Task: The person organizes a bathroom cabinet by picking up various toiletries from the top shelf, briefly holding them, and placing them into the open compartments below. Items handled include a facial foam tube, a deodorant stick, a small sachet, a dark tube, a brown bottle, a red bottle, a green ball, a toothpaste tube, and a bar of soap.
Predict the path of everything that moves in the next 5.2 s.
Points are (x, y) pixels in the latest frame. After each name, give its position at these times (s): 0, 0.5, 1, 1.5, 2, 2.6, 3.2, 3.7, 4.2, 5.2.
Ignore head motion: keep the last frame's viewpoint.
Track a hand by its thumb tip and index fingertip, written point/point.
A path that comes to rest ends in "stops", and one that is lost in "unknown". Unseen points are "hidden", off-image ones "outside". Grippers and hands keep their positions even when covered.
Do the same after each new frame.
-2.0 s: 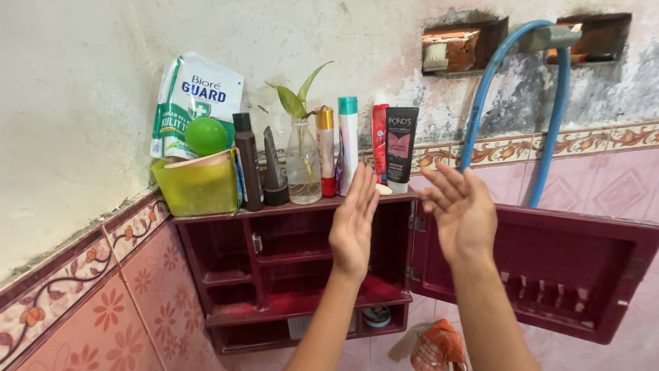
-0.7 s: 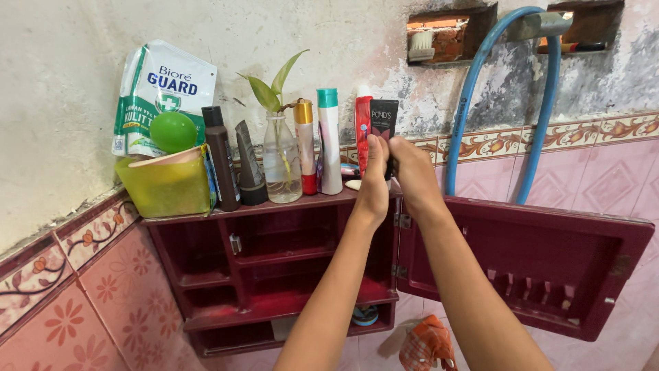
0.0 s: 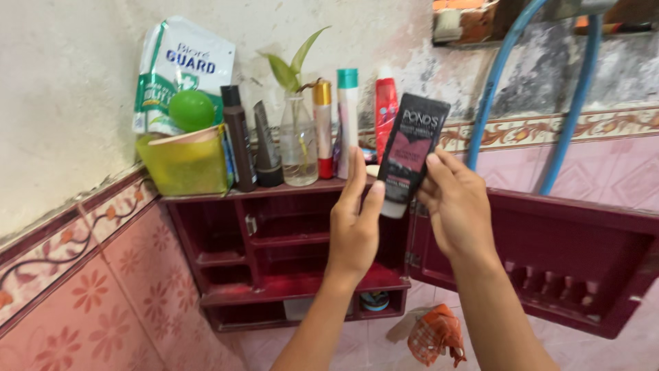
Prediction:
black Pond's facial foam tube: (411, 156) (347, 265) (348, 284) (337, 268) (322, 271) (322, 276) (357, 273) (375, 275) (373, 237) (359, 224)
left hand: (379, 185)/(360, 149) (335, 281)/(332, 254) (335, 301)/(330, 278) (327, 283)/(326, 265) (311, 283)/(316, 267) (312, 288)/(314, 270) (346, 285)/(348, 266) (362, 286)/(365, 267) (339, 289)/(347, 266) (318, 294)/(332, 269)
right hand: (434, 160)/(420, 151) (370, 258)/(354, 254) (368, 286)/(354, 270) (355, 270)/(344, 257) (342, 274)/(335, 261) (344, 281)/(339, 263) (378, 282)/(374, 261) (387, 287)/(389, 274) (375, 255)/(388, 246) (364, 241)/(367, 231)

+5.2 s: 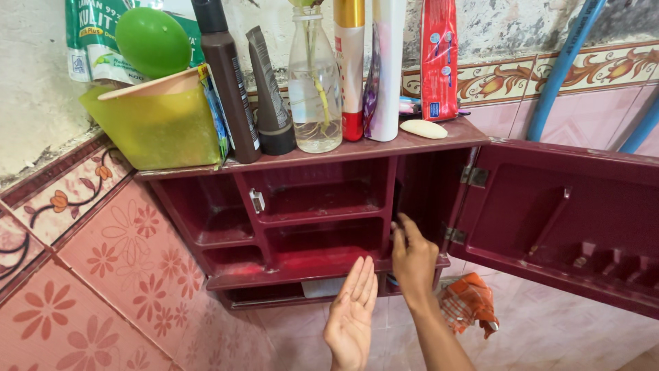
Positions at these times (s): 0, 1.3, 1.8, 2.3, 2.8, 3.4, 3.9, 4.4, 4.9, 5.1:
white shampoo bottle with teal cap: (385, 68) (385, 68) (385, 68) (385, 68) (385, 68) (385, 68) (385, 68) (392, 58) (402, 47) (412, 44)
left hand: (343, 294)/(359, 260) (334, 297)/(359, 260) (334, 287)/(367, 248) (333, 289)/(368, 247) (323, 284)/(364, 234) (296, 184)/(338, 113) (294, 139)/(318, 70) (302, 139)/(325, 71) (391, 129)/(362, 71) (384, 114)/(369, 74)
right hand: (398, 225)/(402, 211) (409, 243)/(422, 225) (479, 281)/(424, 255) (476, 284)/(419, 256) (483, 272)/(418, 237) (521, 157)/(430, 109) (386, 82)/(424, 26) (379, 83)/(385, 42) (382, 73)/(393, 33) (390, 66)/(402, 25)

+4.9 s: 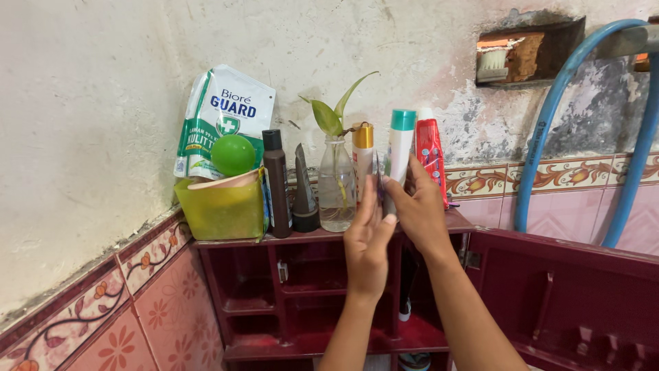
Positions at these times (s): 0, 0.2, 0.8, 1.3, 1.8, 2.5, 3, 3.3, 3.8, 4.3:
white shampoo bottle with teal cap: (397, 163) (404, 161) (423, 156) (458, 170) (391, 271) (366, 338) (390, 333) (416, 331) (430, 330) (447, 295)
left hand: (391, 217)/(370, 177) (386, 206)/(375, 179) (391, 203)/(385, 183) (377, 221)/(374, 194) (365, 326)/(356, 265) (352, 360)/(347, 327) (374, 354)/(371, 322) (400, 350)/(398, 318) (412, 343)/(413, 315) (392, 344)/(394, 312)
right hand: (385, 178)/(391, 152) (390, 173)/(398, 148) (408, 169)/(420, 142) (453, 186)/(456, 160) (413, 279)/(389, 259) (382, 343)/(376, 314) (406, 343)/(401, 315) (433, 340)/(426, 313) (435, 355)/(441, 318) (435, 312)/(463, 290)

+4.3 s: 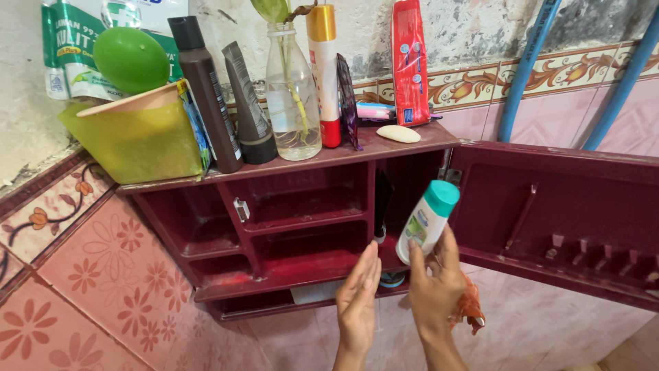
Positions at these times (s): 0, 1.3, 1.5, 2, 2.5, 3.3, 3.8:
black Pond's facial foam tube: (382, 204) (382, 204) (382, 204) (382, 204) (382, 204) (396, 215) (380, 236)
white shampoo bottle with teal cap: (425, 224) (398, 205) stops
left hand: (367, 280)/(369, 247) (349, 304)/(361, 259) (351, 304)/(363, 259) (344, 303)/(356, 259) (344, 303)/(357, 257) (343, 305)/(356, 259) (341, 307)/(353, 261)
right hand: (413, 243)/(443, 218) (398, 255)/(409, 235) (387, 261)/(400, 242) (393, 250)/(412, 230) (384, 255)/(405, 231) (388, 239)/(393, 229) (379, 235)/(382, 224)

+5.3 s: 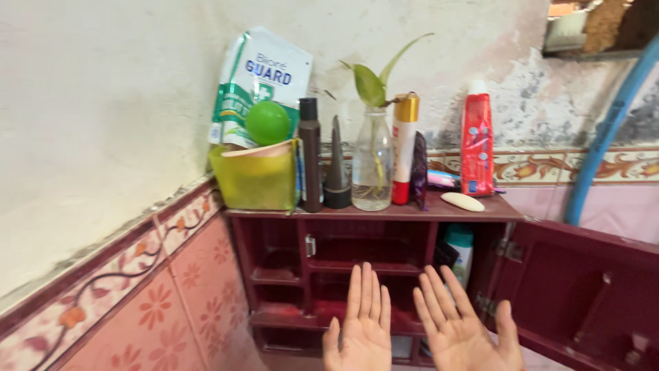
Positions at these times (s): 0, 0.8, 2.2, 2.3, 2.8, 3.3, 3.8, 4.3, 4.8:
purple sachet: (419, 170) (419, 170) (390, 327) (388, 329) (412, 329) (455, 306) (448, 296) stops
left hand: (332, 320)/(360, 269) (327, 296)/(341, 223) (363, 336)/(365, 327) (361, 338)/(363, 330) (373, 333)/(377, 322) (392, 335)/(402, 326) stops
right hand: (507, 300)/(441, 272) (414, 184)/(432, 164) (408, 332)/(396, 336) (405, 332)/(393, 335) (434, 343)/(424, 339) (470, 319)/(471, 313) (461, 302)/(471, 289) (463, 304)/(464, 294) (468, 308)/(474, 295)

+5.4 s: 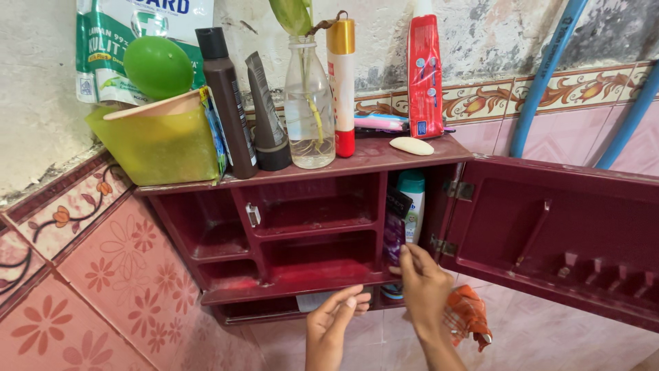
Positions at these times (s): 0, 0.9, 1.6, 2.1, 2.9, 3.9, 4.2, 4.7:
dark gray Kahf tube: (267, 114) (267, 114) (267, 114) (267, 114) (272, 114) (295, 219) (308, 234) (314, 233)
left hand: (351, 300)/(360, 288) (344, 305)/(351, 291) (273, 286)/(287, 222) (170, 276)/(183, 189) (135, 292)/(153, 198) (201, 275)/(222, 197) (253, 266)/(246, 215) (228, 266)/(262, 208)
right hand: (402, 250)/(404, 241) (390, 255)/(393, 244) (448, 214)/(413, 190) (371, 170)/(308, 152) (218, 143)/(234, 103) (308, 229)/(305, 192) (326, 244)/(331, 199) (377, 231)/(329, 201)

